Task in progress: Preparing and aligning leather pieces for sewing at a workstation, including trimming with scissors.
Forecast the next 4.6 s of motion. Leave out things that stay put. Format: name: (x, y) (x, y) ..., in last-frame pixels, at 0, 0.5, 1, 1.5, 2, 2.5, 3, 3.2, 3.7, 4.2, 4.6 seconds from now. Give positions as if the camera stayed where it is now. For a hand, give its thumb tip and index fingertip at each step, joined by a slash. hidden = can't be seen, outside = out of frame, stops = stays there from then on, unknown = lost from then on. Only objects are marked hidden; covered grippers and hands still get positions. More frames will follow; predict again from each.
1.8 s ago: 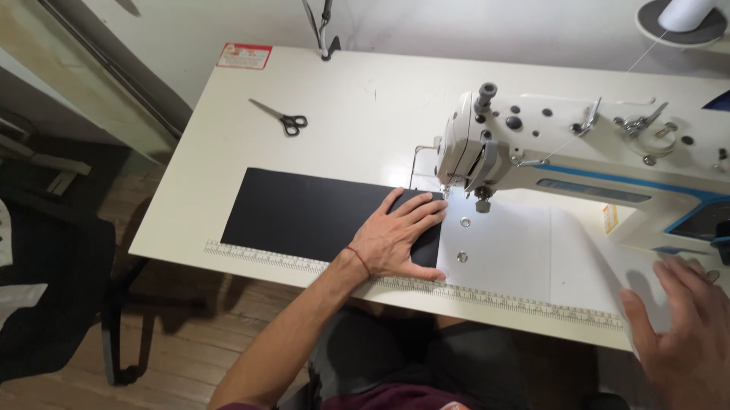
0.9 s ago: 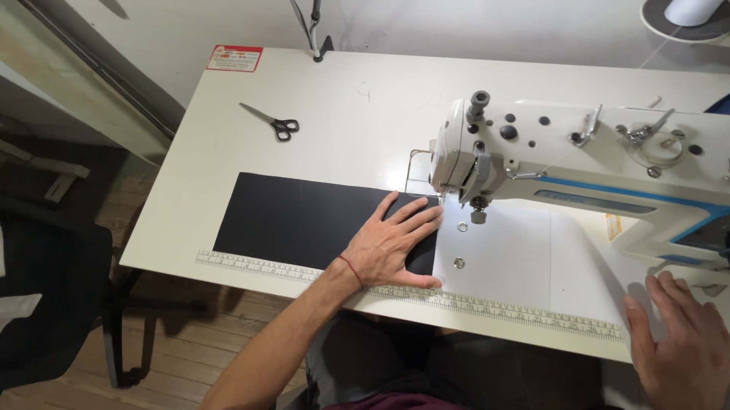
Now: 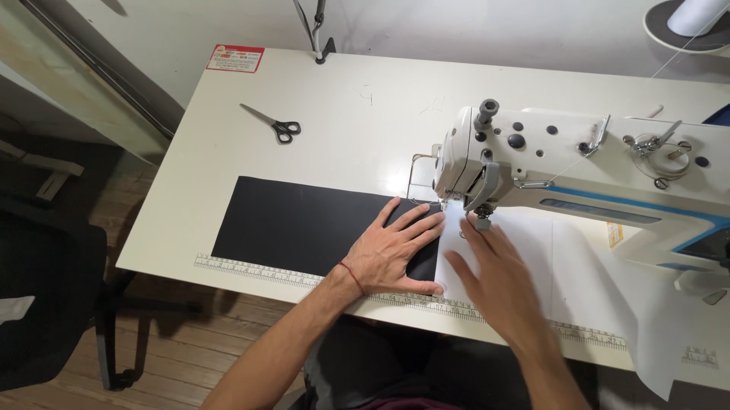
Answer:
black and white joined leather strip with eyelets: (439, 251) (436, 249) (437, 244) (439, 238) (440, 229) (441, 224) (441, 223) (439, 219) (439, 219) (438, 216) (439, 212)
left hand: (440, 294)/(446, 222) (433, 282)/(437, 219) (434, 277)/(437, 215) (436, 269)/(439, 208) (436, 260)/(440, 201) (437, 255)/(441, 195) (438, 241)/(442, 193) (445, 221)/(444, 180) (448, 224)/(442, 182) (447, 222)/(438, 187) (444, 242)/(444, 183)
right hand: (450, 257)/(463, 221) (435, 255)/(452, 217) (438, 252)/(457, 214) (439, 246)/(458, 210) (439, 236)/(462, 212) (450, 234)/(469, 209) (441, 272)/(435, 237) (441, 285)/(436, 258) (443, 285)/(438, 258) (444, 283)/(439, 253) (442, 280)/(440, 247)

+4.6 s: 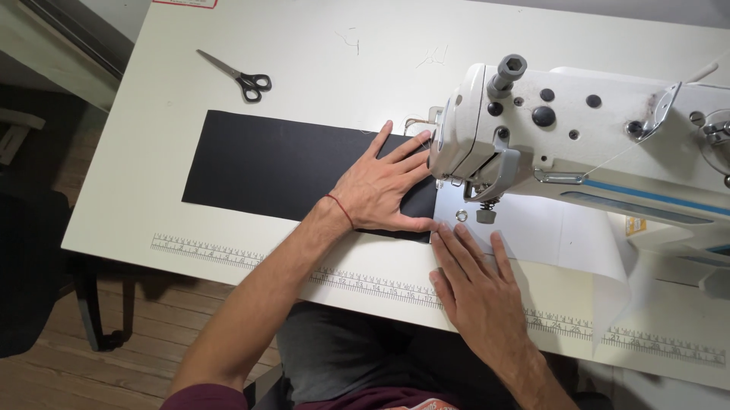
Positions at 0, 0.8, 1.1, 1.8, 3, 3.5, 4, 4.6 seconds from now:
black and white joined leather strip with eyelets: (435, 191) (433, 182) (433, 176) (431, 165) (430, 161) (431, 157) (430, 150) (431, 143)
left hand: (438, 228)/(442, 156) (438, 215)/(448, 140) (442, 209)/(453, 145) (430, 208)/(450, 148) (432, 198)/(453, 134) (434, 194)/(451, 133) (436, 189)/(454, 125) (433, 183)/(457, 121)
right hand: (433, 271)/(434, 234) (426, 266)/(436, 221) (425, 261)/(435, 214) (423, 261)/(445, 209) (662, 313)/(724, 286) (658, 309)/outside (661, 309)/(729, 293) (665, 311)/(711, 292)

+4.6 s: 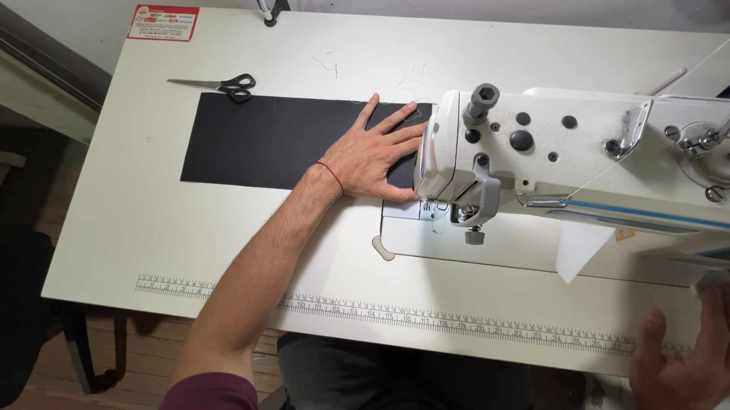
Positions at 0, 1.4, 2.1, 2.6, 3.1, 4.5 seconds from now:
black and white joined leather strip with eyelets: (414, 157) (436, 144) (407, 143) (405, 148) stops
black-handled scissors: (219, 85) (209, 76) (278, 250) (359, 173) (358, 105) (327, 223)
left hand: (420, 196)/(438, 133) (427, 184)/(442, 124) (411, 174)/(403, 109) (359, 93)/(357, 91) (353, 74)/(354, 75) (371, 115)/(352, 78)
right hand: (660, 311)/(703, 289) (249, 92)/(243, 87) (305, 238)/(290, 217) (359, 191)/(335, 191) (358, 113)/(336, 115) (324, 261)/(311, 234)

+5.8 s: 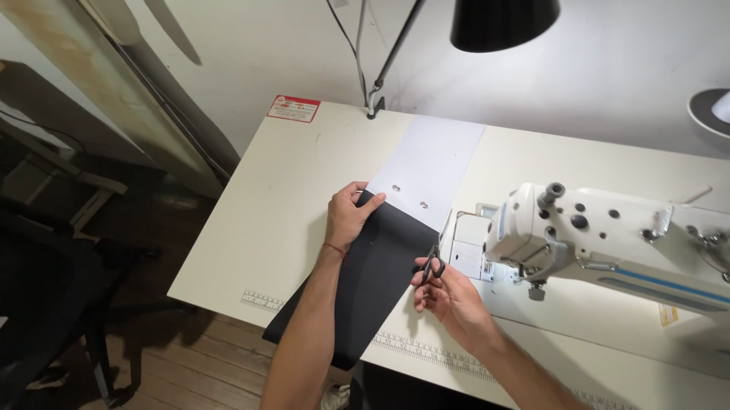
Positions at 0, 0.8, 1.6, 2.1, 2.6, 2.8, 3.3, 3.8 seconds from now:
black and white joined leather strip with eyelets: (404, 213) (404, 215) (367, 259) (397, 387) (348, 348) (299, 267) (275, 266) (285, 266)
black-handled scissors: (437, 248) (459, 336) (596, 342) (596, 342) (596, 342) (596, 342) (596, 342) hidden
left hand: (384, 194)/(373, 189) (376, 190)/(366, 180) (356, 270)/(340, 221) outside/(376, 374) (238, 326)/(231, 305) (192, 272)/(165, 262) (149, 286)/(135, 282) outside
right hand: (435, 260)/(415, 262) (468, 361)/(462, 345) unknown

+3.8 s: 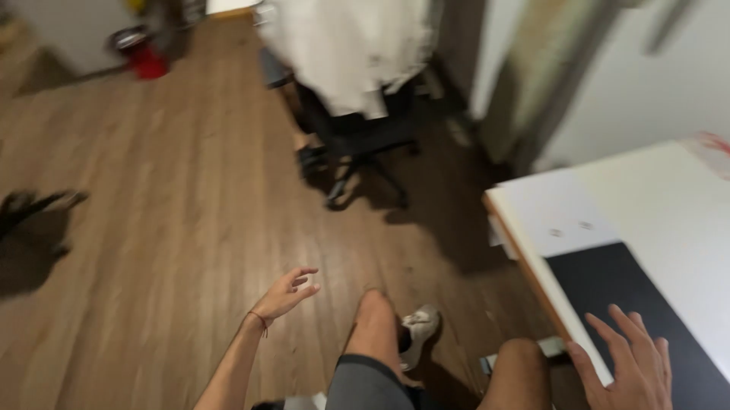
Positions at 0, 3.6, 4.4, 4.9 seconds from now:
black leather piece: hidden (143, 332) outside outside
left hand: (318, 287)/(318, 273) (99, 284)/(97, 289) outside outside
right hand: (572, 347)/(590, 321) outside/(390, 403) outside/(260, 363) (124, 385)/(114, 372)

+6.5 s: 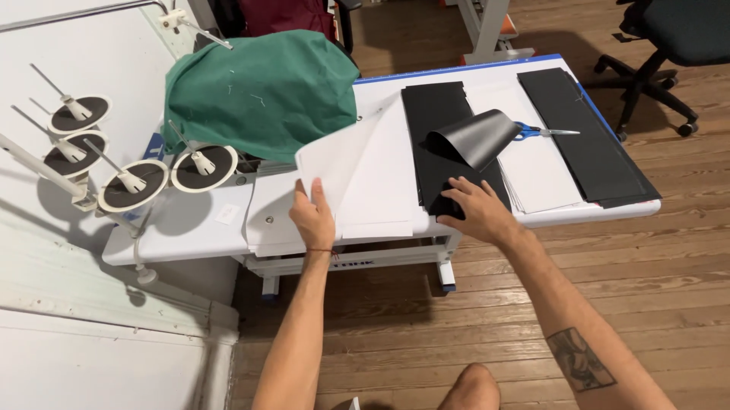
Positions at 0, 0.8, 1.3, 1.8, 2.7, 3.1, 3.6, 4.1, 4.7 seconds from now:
black leather piece: (462, 154) (461, 142) (464, 135) (455, 159) stops
white leather piece: (348, 165) (364, 183) (362, 186) (355, 182) (374, 186) (375, 204) (377, 199) (392, 212) outside
left hand: (318, 176)/(303, 179) (344, 194)/(343, 196) (340, 194)/(340, 193) (333, 194)/(333, 198) (344, 203)/(359, 184) (352, 206)/(363, 198) (347, 213)/(356, 204) (356, 212)/(352, 207) (450, 321)/(474, 264)
right hand: (439, 221)/(442, 195) (437, 189)/(445, 153) (442, 190)/(434, 131) (405, 184)/(408, 181) (381, 218)/(374, 208) (377, 219)/(378, 224) (383, 218)/(380, 221) (415, 266)/(406, 273) outside

